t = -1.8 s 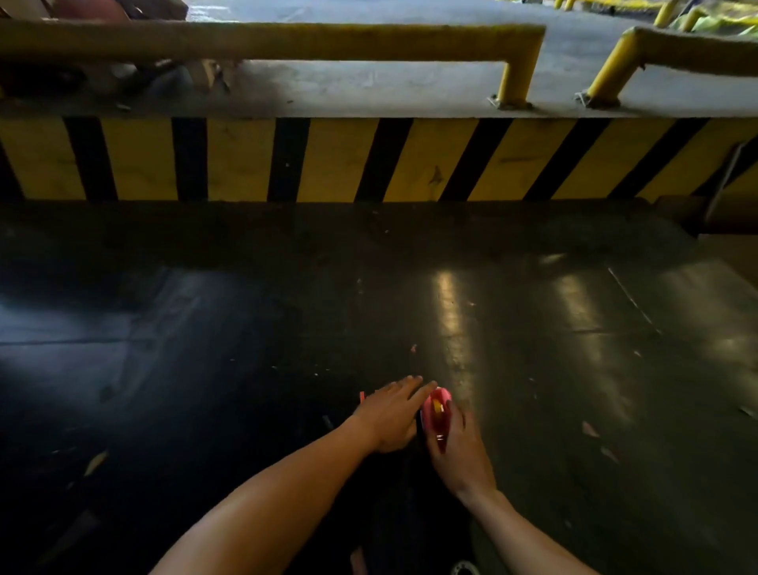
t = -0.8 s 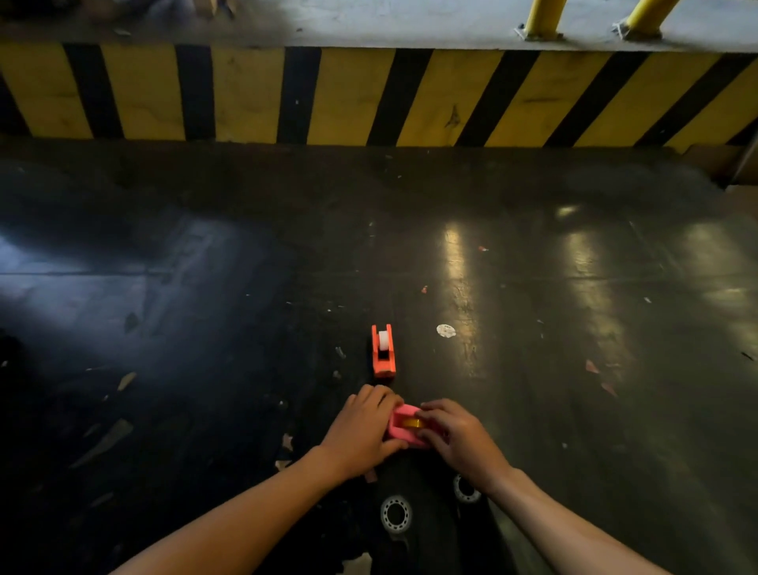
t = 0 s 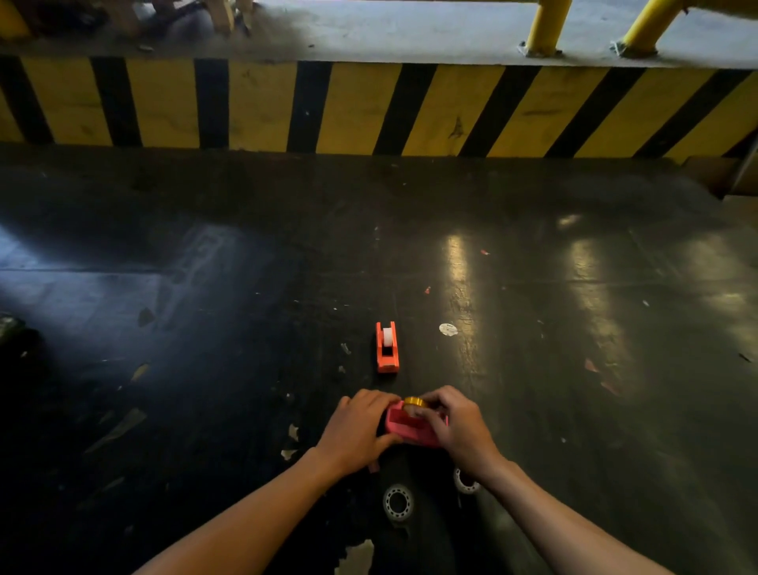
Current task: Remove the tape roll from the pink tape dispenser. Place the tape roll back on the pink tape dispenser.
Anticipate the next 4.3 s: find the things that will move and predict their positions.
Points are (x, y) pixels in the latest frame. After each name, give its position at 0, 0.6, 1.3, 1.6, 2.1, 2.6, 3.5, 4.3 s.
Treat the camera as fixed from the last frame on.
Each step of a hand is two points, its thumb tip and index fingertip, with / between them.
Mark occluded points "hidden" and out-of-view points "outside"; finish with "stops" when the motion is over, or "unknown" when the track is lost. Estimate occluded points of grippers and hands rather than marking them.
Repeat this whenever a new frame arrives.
gold tape roll: (413, 404) (424, 392) (488, 422) stops
clear plastic spindle: (412, 410) (418, 395) (418, 389) (416, 390) (414, 392) (426, 372) (427, 363) (423, 364)
clear tape roll: (467, 479) (467, 479) (467, 479) (467, 479) (454, 429) (440, 373) (429, 362) (424, 364)
left hand: (408, 432)/(402, 392) (422, 405)/(424, 382) (420, 397)/(420, 378) (418, 397)/(419, 380) (416, 397)/(415, 383) (423, 377)/(421, 360) (427, 369)/(421, 336) (424, 366)/(424, 347)
right hand: (413, 409)/(418, 405) (432, 390)/(424, 395) (492, 441)/(486, 433) (455, 438)/(463, 431) (457, 471)/(442, 463) (438, 381)/(432, 358) (439, 370)/(427, 344) (437, 364)/(438, 353)

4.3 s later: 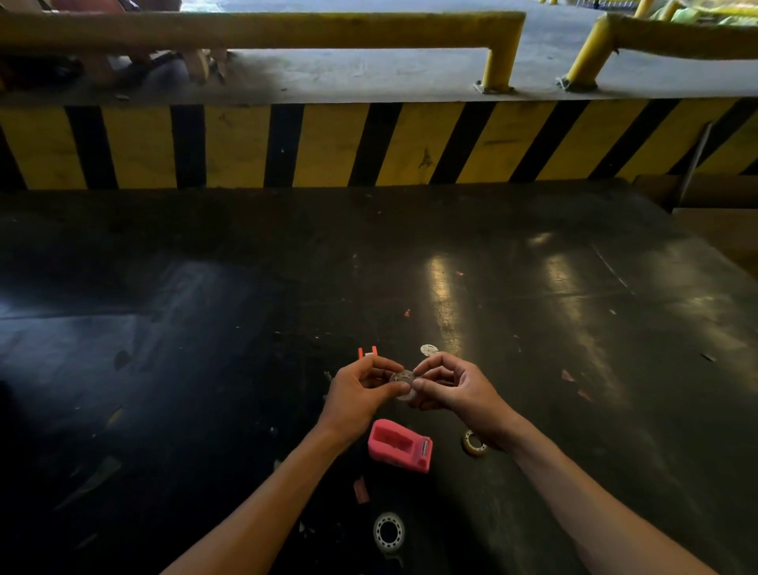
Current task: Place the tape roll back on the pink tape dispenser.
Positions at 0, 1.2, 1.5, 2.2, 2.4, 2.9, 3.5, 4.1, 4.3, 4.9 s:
clear plastic spindle: (403, 385) (405, 421) hidden hidden hidden hidden hidden hidden hidden hidden
clear tape roll: (404, 385) (406, 421) (397, 436) (392, 439) (390, 437) (388, 438) (389, 439) (394, 440) stops
left hand: (404, 387)/(402, 369) (402, 438)/(398, 390) (392, 449)/(397, 415) (385, 441)/(392, 419) stops
right hand: (415, 384)/(416, 374) (410, 419)/(412, 416) (405, 439)/(406, 435) (401, 441)/(398, 435) (393, 443)/(393, 436) (389, 451)/(391, 434) (390, 443)/(385, 436) (419, 439)/(414, 437) (434, 445)/(428, 440) (432, 466)/(425, 454)

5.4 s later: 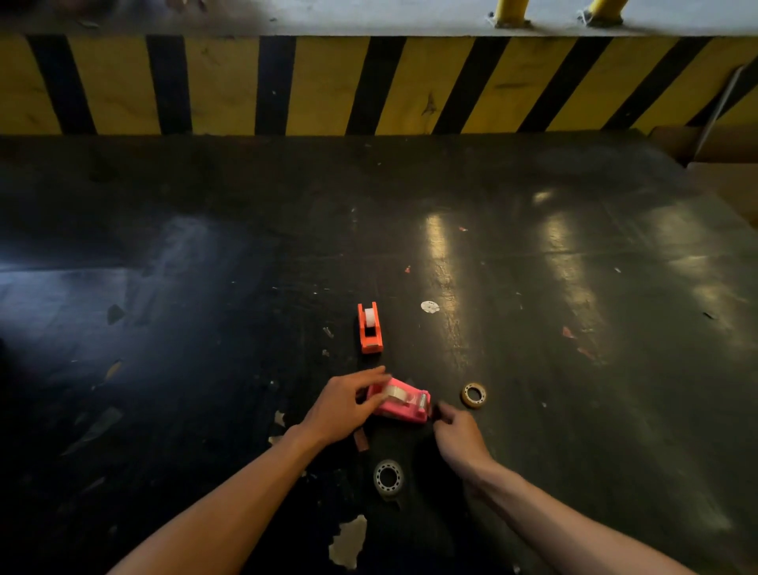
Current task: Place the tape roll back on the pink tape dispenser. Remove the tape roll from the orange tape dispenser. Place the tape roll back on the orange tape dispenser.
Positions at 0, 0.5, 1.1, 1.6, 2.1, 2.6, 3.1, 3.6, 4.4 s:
pink tape dispenser: (400, 401) (394, 397) (424, 315) stops
orange tape dispenser: (370, 327) (370, 327) (370, 327) (369, 324) (385, 365) (398, 371) (392, 376) (409, 378) (416, 382)
orange dispenser side cover: hidden hidden hidden hidden (375, 344) (338, 365) (330, 365) stops
clear tape roll: (397, 394) (392, 391) (427, 308) stops
white tape roll: (370, 317) (370, 317) (370, 317) (369, 316) (386, 351) (395, 356) (382, 365) (351, 385) (348, 384)
left hand: (383, 394)/(389, 369) (353, 376)/(333, 346) (353, 379)/(334, 350) (361, 329)/(352, 313) (379, 355)/(374, 354) (348, 374)/(338, 364) (381, 357)/(382, 351) (359, 388)/(361, 366) (390, 478)/(410, 449)
right hand: (435, 423)/(416, 402) (394, 415)/(396, 368) (408, 316)/(438, 304) (376, 321)/(378, 303) (389, 362)/(394, 355) (397, 366)/(402, 352) (387, 374)/(389, 358) (408, 375)/(411, 359) (416, 379)/(419, 365)

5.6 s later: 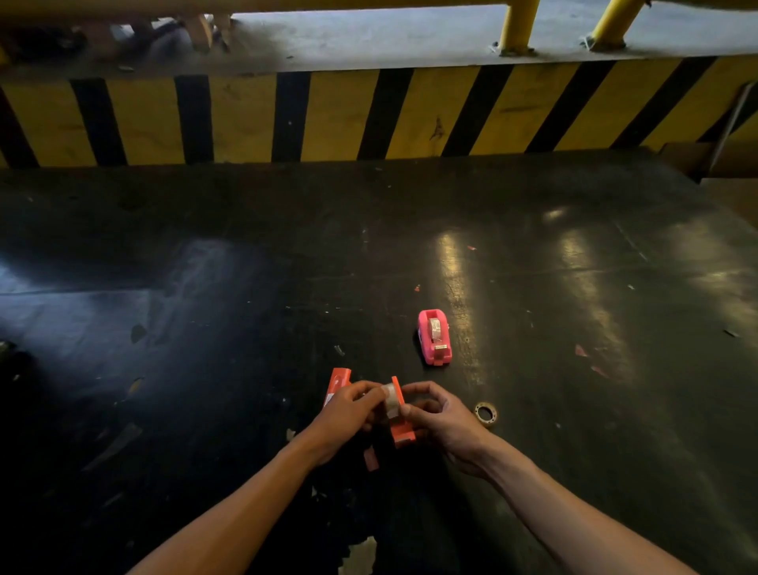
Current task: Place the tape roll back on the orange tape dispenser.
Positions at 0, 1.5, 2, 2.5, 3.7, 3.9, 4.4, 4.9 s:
orange tape dispenser: (400, 414) (405, 401) (405, 402) (400, 402) (402, 447) (400, 447) (401, 437) (400, 435)
orange dispenser side cover: (338, 388) (382, 399) (385, 398) (390, 402) hidden hidden hidden hidden
clear tape roll: (391, 401) (403, 386) (403, 386) (399, 386) (391, 440) (389, 441) (387, 435) (386, 433)
left hand: (386, 389)/(392, 393) (393, 388)/(389, 365) (393, 389)/(392, 364) (389, 386)/(391, 369) (395, 457)/(399, 421) (396, 454)/(399, 420) (386, 446)/(389, 416) (384, 445)/(388, 415)
right hand: (398, 409)/(399, 393) (407, 399)/(408, 383) (407, 401)/(410, 383) (404, 397)/(401, 382) (403, 436)/(404, 413) (395, 437)/(395, 412) (439, 423)/(434, 410) (428, 428)/(429, 419)

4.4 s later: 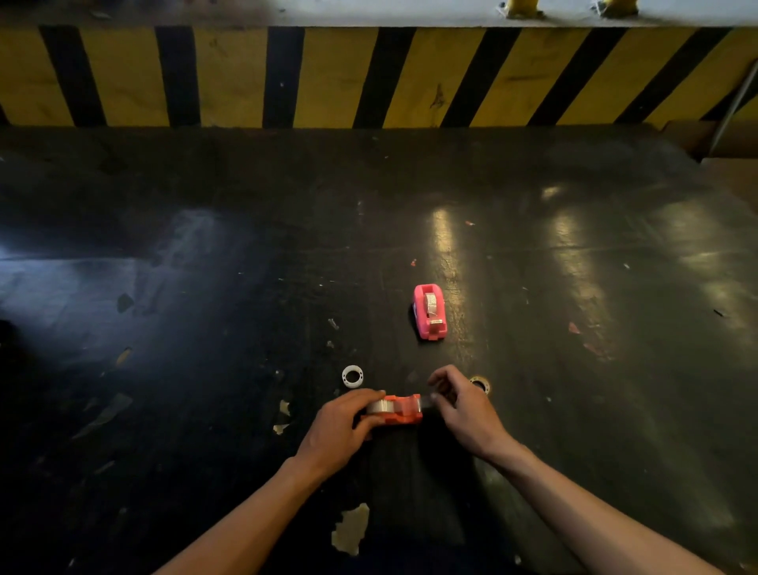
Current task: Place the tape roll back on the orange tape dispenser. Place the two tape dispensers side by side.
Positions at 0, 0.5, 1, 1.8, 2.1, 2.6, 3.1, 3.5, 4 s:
orange tape dispenser: (396, 409) (394, 407) (393, 408) (397, 381) (389, 328) (385, 312) (387, 318) (387, 318) hidden
gold tape roll: (478, 385) (478, 385) (478, 385) (478, 385) (478, 385) (475, 384) (472, 383) (390, 374) (354, 321)
clear tape roll: (381, 407) (381, 405) (380, 405) (390, 343) (394, 321) (385, 304) (386, 307) (386, 307) hidden
white tape roll: (352, 376) (352, 376) (352, 376) (352, 376) (352, 376) (352, 376) (352, 376) (333, 353) (327, 324)
left hand: (380, 417)/(384, 389) (378, 417)/(382, 388) (376, 415)/(381, 383) (334, 379)/(325, 350) (334, 381)/(325, 352) (334, 382)/(327, 352) (355, 391)/(349, 353) (339, 359)/(335, 334) (331, 330)/(327, 307)
right hand: (433, 396)/(429, 383) (422, 401)/(424, 392) (426, 402)/(423, 388) (396, 400)/(389, 362) (378, 333)/(384, 307) (368, 313)/(384, 288) (455, 401)/(465, 368) (390, 387)/(377, 366) (354, 329)/(356, 316)

